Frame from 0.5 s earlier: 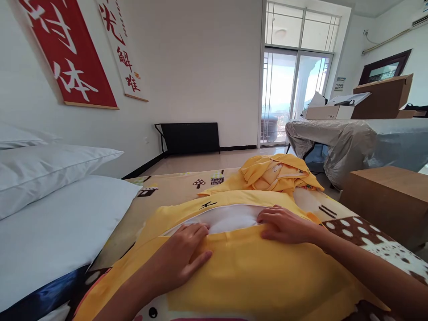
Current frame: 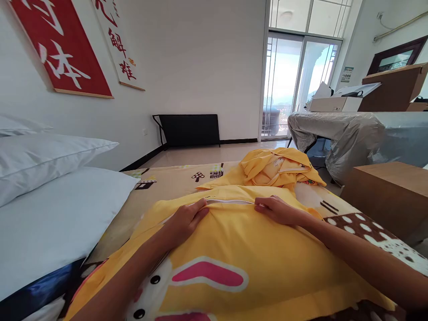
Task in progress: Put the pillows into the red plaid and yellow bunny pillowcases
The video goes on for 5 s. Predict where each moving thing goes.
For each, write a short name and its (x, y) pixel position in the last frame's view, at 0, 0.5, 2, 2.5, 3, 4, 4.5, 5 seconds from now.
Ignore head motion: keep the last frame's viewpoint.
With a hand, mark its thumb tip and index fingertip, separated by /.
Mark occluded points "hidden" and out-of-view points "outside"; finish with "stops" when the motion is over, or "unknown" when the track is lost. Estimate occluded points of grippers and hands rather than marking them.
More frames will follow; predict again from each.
pillow in yellow bunny pillowcase: (231, 245) (233, 249) (203, 208) (211, 210) (219, 206) (208, 205) (200, 216) (198, 215)
left hand: (209, 212)/(202, 221) (186, 230)/(179, 234) (162, 270)/(152, 262) (181, 261)/(175, 260) unknown
right hand: (257, 210)/(265, 216) (276, 219)/(285, 221) (292, 220)/(301, 219) (290, 239)/(293, 230) (265, 207)/(271, 203) (254, 233)/(249, 228) (256, 254)/(256, 259) (249, 246)/(254, 252)

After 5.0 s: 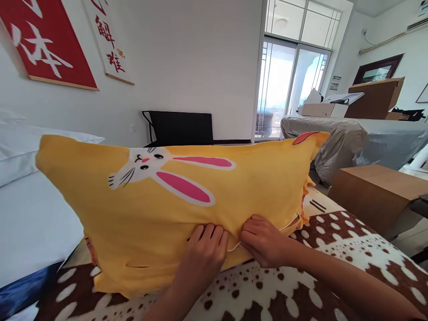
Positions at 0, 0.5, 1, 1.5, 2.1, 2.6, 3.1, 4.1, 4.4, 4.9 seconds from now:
pillow in yellow bunny pillowcase: (191, 212) (204, 210) (204, 205) (209, 203) (223, 210) (212, 227) (222, 240) (224, 231) (224, 230) (222, 228)
left hand: (216, 236)/(219, 245) (214, 207)/(214, 214) (214, 208)/(213, 215) (205, 209)/(206, 224) (146, 198)/(140, 210) unknown
right hand: (242, 242)/(247, 248) (225, 205)/(229, 210) (224, 204)/(232, 210) (251, 204)/(245, 204) (282, 180)/(276, 175) (297, 190)/(287, 184) (270, 202)/(263, 203) (287, 203)/(275, 200) (279, 200)/(272, 197) (273, 205)/(267, 197)

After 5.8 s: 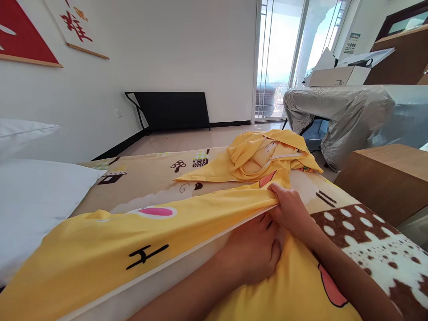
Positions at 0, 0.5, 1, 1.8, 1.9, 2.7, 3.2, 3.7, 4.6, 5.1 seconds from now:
pillow in yellow bunny pillowcase: (194, 252) (196, 251) (197, 253) (197, 250) (196, 251) (212, 246) (212, 246) (214, 254) (211, 255) (210, 254)
left hand: (283, 243)/(283, 221) (283, 243)/(283, 217) (284, 242)/(281, 214) (282, 239)/(278, 217) (282, 239)/(279, 214) (283, 221)/(278, 222) (273, 197)/(276, 192) (275, 199)/(278, 195) (279, 212)/(287, 191) (277, 210)/(285, 190)
right hand: (279, 207)/(268, 200) (272, 206)/(266, 201) (283, 208)/(263, 187) (273, 205)/(266, 197) (275, 206)/(266, 194) (282, 193)/(273, 188) (278, 192)/(271, 186) (286, 192)/(277, 185) (285, 192)/(275, 186) (286, 192)/(270, 182)

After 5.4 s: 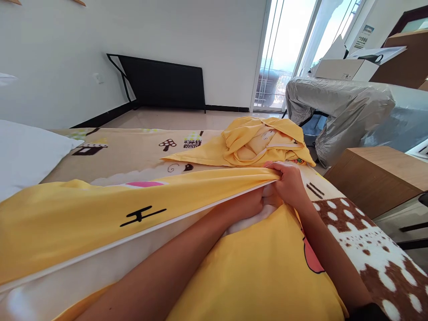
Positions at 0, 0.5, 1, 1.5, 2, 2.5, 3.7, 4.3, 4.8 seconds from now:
left hand: (263, 197)/(274, 178) (272, 207)/(277, 193) (263, 196)/(268, 180) (266, 199)/(271, 180) (265, 197)/(269, 180) (265, 198)/(271, 181) (272, 193)/(272, 189) (266, 177)/(266, 169) (262, 177)/(262, 175)
right hand: (276, 180)/(262, 172) (273, 180)/(264, 174) (273, 181)/(262, 171) (272, 183)/(257, 173) (278, 182)/(265, 176) (276, 182)/(261, 175) (276, 181)/(263, 174) (271, 180)/(261, 179) (268, 181)/(264, 186)

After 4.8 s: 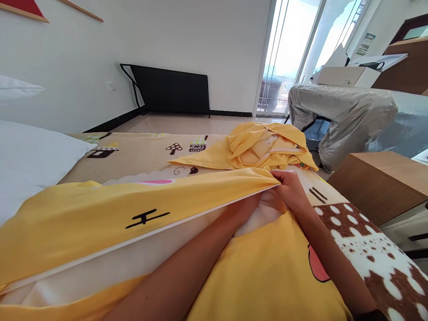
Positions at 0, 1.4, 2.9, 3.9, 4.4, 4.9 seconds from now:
pillow in yellow bunny pillowcase: (194, 241) (194, 239) (193, 230) (174, 261) outside (67, 265)
right hand: (271, 185)/(267, 189) (266, 191)/(263, 187) (274, 170)/(270, 174) (359, 140)/(332, 149) (404, 34)/(344, 69) (287, 174)/(269, 159)

